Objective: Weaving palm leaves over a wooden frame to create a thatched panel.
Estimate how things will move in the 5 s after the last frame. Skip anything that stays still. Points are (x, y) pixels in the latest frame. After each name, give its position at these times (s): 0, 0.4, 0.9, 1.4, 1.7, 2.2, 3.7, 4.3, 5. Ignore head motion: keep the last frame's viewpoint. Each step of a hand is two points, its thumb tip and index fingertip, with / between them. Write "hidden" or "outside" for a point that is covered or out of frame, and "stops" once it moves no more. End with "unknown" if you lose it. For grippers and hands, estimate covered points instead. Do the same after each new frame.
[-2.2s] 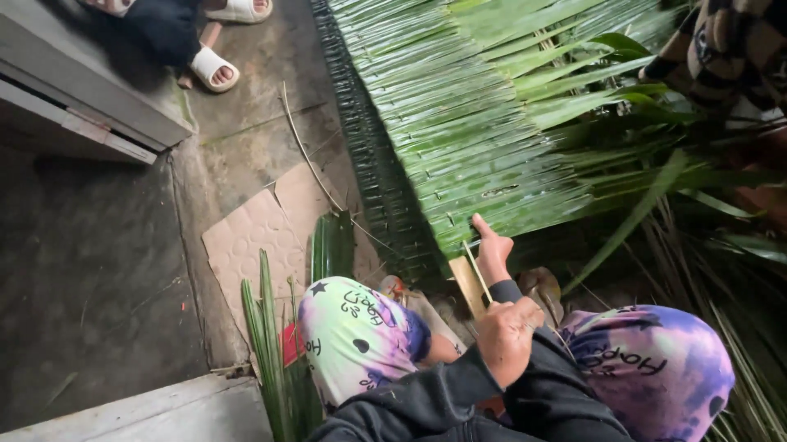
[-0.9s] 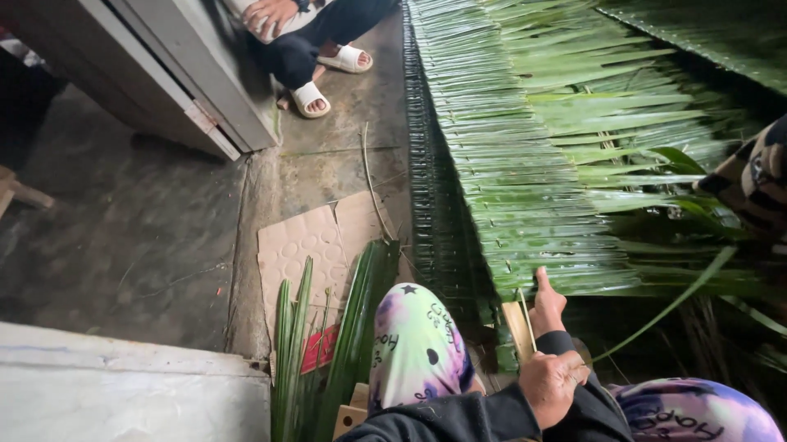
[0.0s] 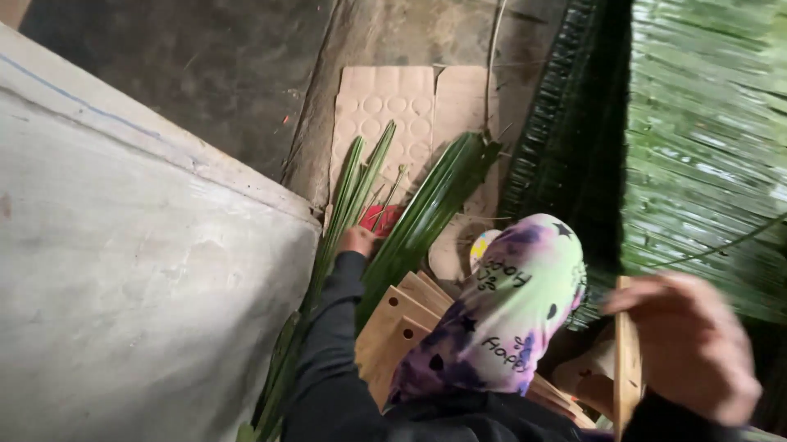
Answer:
long green palm leaf: (400, 246) (400, 246) (387, 215) (382, 213) (374, 218) (526, 213) (560, 282) (586, 275) (605, 270)
long green palm leaf: hidden hidden hidden (378, 187) (378, 187) (378, 187) (416, 192) (755, 268) (782, 298)
left hand: (371, 232)/(370, 236) (399, 268)/(383, 241) (376, 249)/(368, 240) (376, 252)/(362, 250) (361, 240)/(355, 240) (413, 230)/(426, 225) (406, 226)/(403, 217) (493, 302)/(495, 285) (488, 292)/(494, 275)
right hand: (700, 345)/(660, 275) (527, 301)/(485, 275) (529, 297)/(485, 272) (524, 290)/(482, 266) (509, 283)/(473, 251) (502, 211)/(501, 184) (574, 279)/(564, 264) (584, 277)/(576, 262) (588, 271)/(580, 257)

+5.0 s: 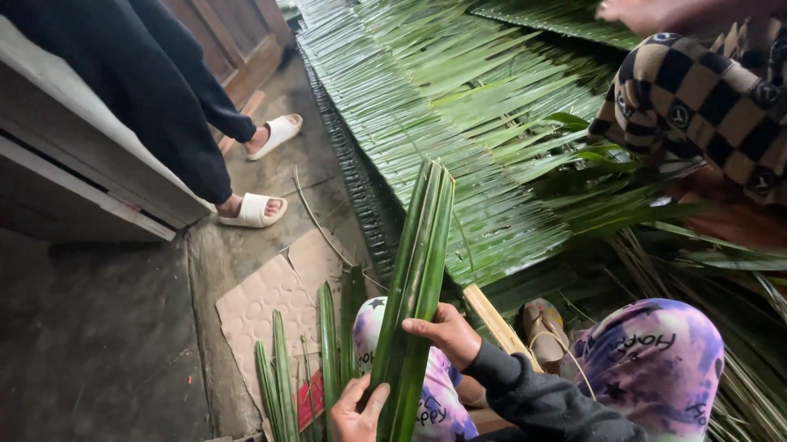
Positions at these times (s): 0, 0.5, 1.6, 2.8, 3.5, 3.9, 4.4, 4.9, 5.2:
long green palm leaf: (416, 317) (419, 321) (294, 340) (447, 311) (442, 313) (447, 308) (449, 297) (451, 301) (448, 316)
long green palm leaf: (398, 309) (403, 318) (280, 343) (454, 289) (458, 284) (464, 278) (478, 264) (478, 269) (467, 288)
thatched palm panel on a wooden slat: (430, 129) (430, 129) (430, 150) (454, 165) stops
left hand: (385, 392)/(380, 375) (386, 394)/(386, 393) (278, 413)/(266, 406) (441, 304)/(437, 294) (431, 298)/(431, 287) (436, 299)/(435, 291) (438, 288)/(439, 277) (441, 296)/(439, 286) (442, 307)/(439, 299)
right hand: (409, 326)/(402, 318) (411, 327)/(406, 321) (471, 301)/(468, 310) (482, 289)/(493, 291) (481, 290)/(489, 293) (479, 290)/(487, 294) (477, 285)/(482, 288) (476, 283)/(484, 286) (479, 293)/(492, 298)

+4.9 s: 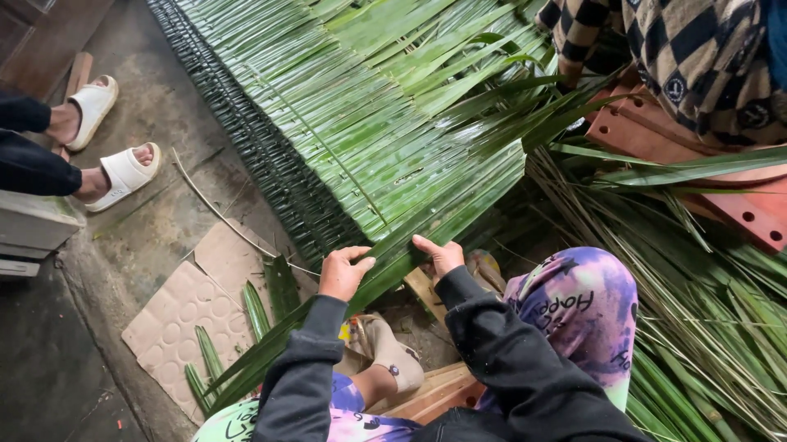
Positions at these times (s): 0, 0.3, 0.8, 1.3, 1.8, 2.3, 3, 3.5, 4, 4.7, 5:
long green palm leaf: (389, 264) (391, 277) (390, 276) (384, 282) (384, 278) (386, 276) (387, 275) (388, 275) (428, 233) (440, 228) (444, 228)
long green palm leaf: (385, 257) (388, 271) (387, 272) (381, 277) (381, 273) (383, 271) (385, 270) (385, 270) (424, 226) (437, 220) (439, 220)
left hand: (376, 263)/(373, 252) (382, 271)/(378, 263) (382, 266)/(377, 258) (375, 268)/(370, 263) (376, 269)/(372, 265) (376, 267)/(372, 263) (374, 268)/(371, 262) (372, 269)/(368, 262) (384, 259)/(363, 273) (395, 246)/(386, 248) (393, 246)/(386, 247)
right hand: (411, 239)/(422, 237) (420, 244)/(435, 243) (421, 241)/(438, 244) (413, 242)/(427, 244) (403, 246)/(419, 252) (403, 244)/(420, 251) (402, 244)/(419, 251) (404, 244)/(419, 250) (413, 241)/(429, 247) (416, 244)/(434, 254) (412, 238)/(427, 256)

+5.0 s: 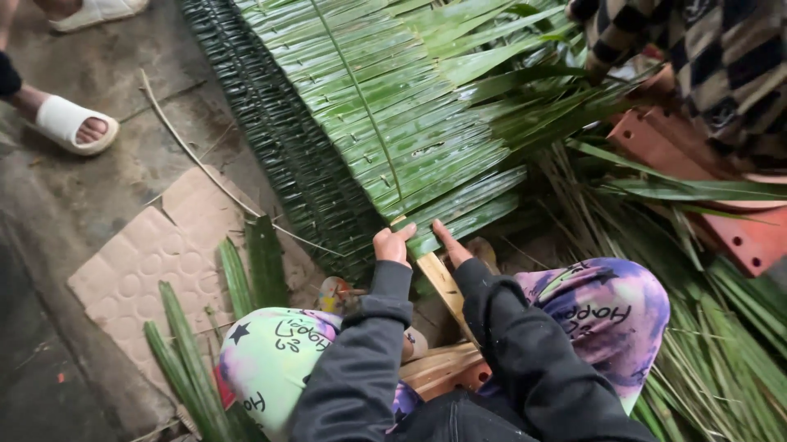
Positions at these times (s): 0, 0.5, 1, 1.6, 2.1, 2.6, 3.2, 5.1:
long green palm leaf: (465, 211) (483, 203) (484, 204) (469, 224) (464, 209) (469, 211) (468, 209) (462, 195)
long green palm leaf: (461, 203) (479, 195) (481, 198) (466, 218) (461, 202) (465, 204) (464, 203) (459, 189)
thatched palm panel on a wooden slat: (387, 83) (387, 83) (387, 83) (387, 83) (383, 98) (384, 107) (384, 105) (406, 106)
left hand: (411, 223)/(402, 224) (413, 226)/(404, 225) (416, 223)/(407, 223) (388, 226)/(399, 234) (388, 228)/(398, 233) (395, 223)/(393, 229) (412, 215)/(399, 217) (586, 387)/(617, 339)
right hand: (435, 218)/(440, 238) (450, 193)/(460, 204) (476, 174)/(495, 191) (483, 198)/(499, 227) (471, 171)/(492, 195) (465, 167)/(486, 193) (472, 179)/(484, 195) (428, 200)/(425, 199)

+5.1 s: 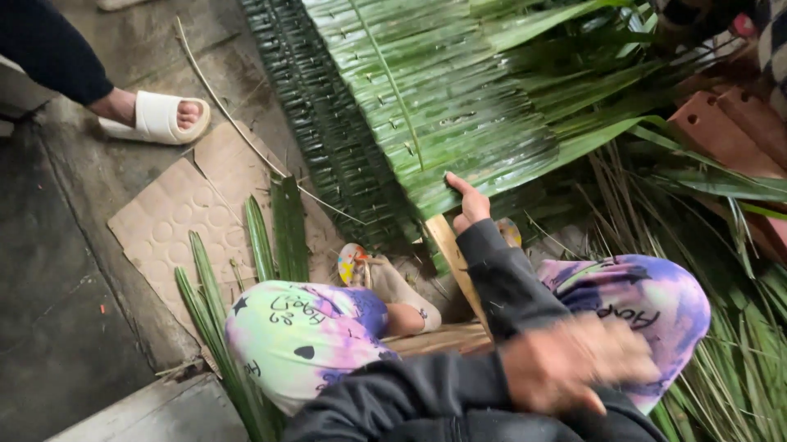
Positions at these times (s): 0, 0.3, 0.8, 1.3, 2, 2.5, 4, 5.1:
thin green stitching strip: (390, 76) (390, 76) (390, 76) (390, 76) (348, 81) (320, 73) (420, 179) (427, 184)
thatched palm panel on a wooden slat: (437, 76) (428, 75) (423, 80) (419, 77) (409, 67) (407, 63) (413, 74) (414, 72)
left hand: (599, 396)/(642, 349) (586, 363)/(621, 346) (489, 282)/(482, 286) (474, 271)/(467, 281) (370, 87)/(367, 89) (255, 45)/(262, 39) (421, 183)/(417, 188) (426, 186)/(425, 185)
right hand: (451, 180)/(449, 179) (442, 171)/(453, 179) (437, 169)/(453, 179) (435, 167)/(450, 178) (441, 183)/(454, 193) (442, 184)/(447, 188) (436, 179)/(452, 190) (438, 179)/(449, 188)

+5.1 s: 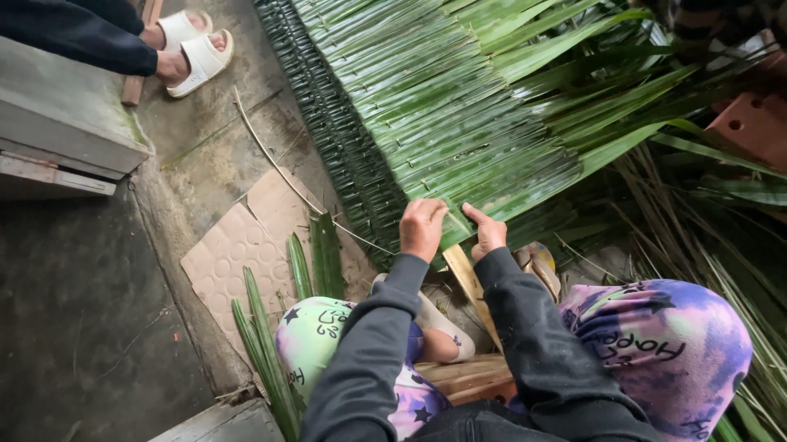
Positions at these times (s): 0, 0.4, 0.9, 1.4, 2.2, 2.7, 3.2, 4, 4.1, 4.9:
thin green stitching strip: (445, 209) (429, 183) (442, 197) (451, 200) (454, 203) (458, 202) (457, 204) (444, 207) (448, 213) (480, 260)
left hand: (446, 210)/(444, 210) (430, 208)/(424, 204) (437, 226)/(444, 228) (438, 246)/(436, 239) (451, 234)/(449, 231) (450, 232)/(451, 229) (444, 232)/(450, 227) (443, 221)/(447, 220) (448, 220)/(455, 219) (522, 282)/(516, 301)

